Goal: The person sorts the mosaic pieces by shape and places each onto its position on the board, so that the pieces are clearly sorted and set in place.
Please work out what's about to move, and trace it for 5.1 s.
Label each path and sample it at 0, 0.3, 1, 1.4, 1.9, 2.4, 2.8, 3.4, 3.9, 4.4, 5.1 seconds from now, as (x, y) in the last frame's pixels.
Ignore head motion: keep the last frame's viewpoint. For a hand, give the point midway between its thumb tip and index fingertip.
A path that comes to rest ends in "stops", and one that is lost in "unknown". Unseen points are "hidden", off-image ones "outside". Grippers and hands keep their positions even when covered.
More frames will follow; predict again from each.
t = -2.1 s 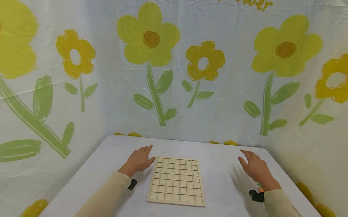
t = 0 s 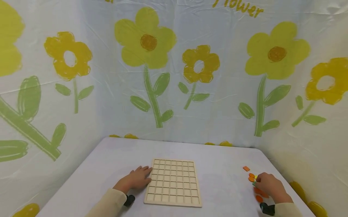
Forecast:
green square tile: (254, 184) (255, 184) (255, 180) (236, 171) (223, 170) (216, 170) (211, 171) (203, 173) (194, 173) (191, 173) (190, 174)
right hand: (258, 187) (258, 189) (256, 186) (237, 175) (224, 172) (217, 173) (211, 173) (204, 176) (195, 175) (191, 175) (192, 175)

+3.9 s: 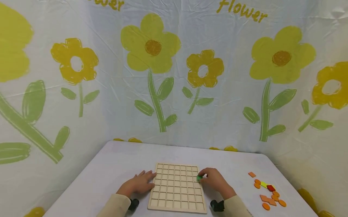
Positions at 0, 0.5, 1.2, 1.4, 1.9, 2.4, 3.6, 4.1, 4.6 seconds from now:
right hand: (200, 180) (197, 181) (197, 181) (197, 181) (197, 181) (211, 181) (248, 189) (261, 195) (265, 201)

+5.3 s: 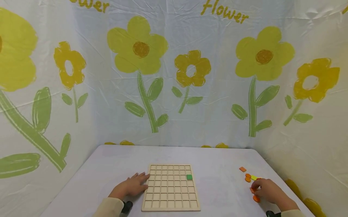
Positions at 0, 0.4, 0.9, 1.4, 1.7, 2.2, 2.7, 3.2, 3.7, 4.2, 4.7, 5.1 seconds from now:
orange square tile: (253, 190) (251, 188) (243, 185) (233, 181) (228, 180) (218, 178) (209, 179) (202, 178) (194, 177) (189, 177) (184, 177) (183, 177)
right hand: (254, 194) (251, 191) (242, 188) (233, 184) (228, 183) (218, 182) (209, 182) (202, 181) (194, 179) (188, 178) (184, 178) (183, 179)

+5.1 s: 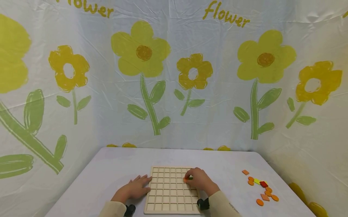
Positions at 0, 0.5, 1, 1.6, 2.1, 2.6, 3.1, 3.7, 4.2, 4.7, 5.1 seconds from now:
right hand: (186, 182) (185, 182) (187, 182) (200, 181) (213, 181) (226, 181) (240, 180) (252, 183) (260, 185) (264, 189) (264, 189)

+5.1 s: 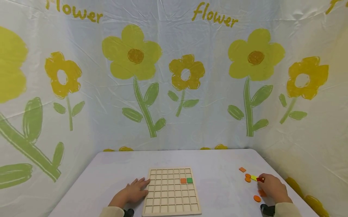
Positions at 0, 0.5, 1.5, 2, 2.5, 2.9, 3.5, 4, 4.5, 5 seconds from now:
red square tile: (260, 180) (260, 180) (241, 177) (226, 177) (214, 178) (207, 178) (198, 177) (191, 177) (185, 177) (180, 179)
right hand: (261, 185) (260, 185) (241, 179) (227, 180) (214, 181) (208, 181) (198, 180) (191, 180) (184, 180) (179, 181)

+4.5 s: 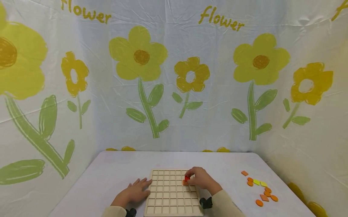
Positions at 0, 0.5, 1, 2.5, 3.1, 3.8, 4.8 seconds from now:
red square tile: (187, 178) (182, 180) (179, 182) stops
right hand: (186, 181) (182, 182) (180, 184) (186, 179) (199, 178) (215, 177) (238, 179)

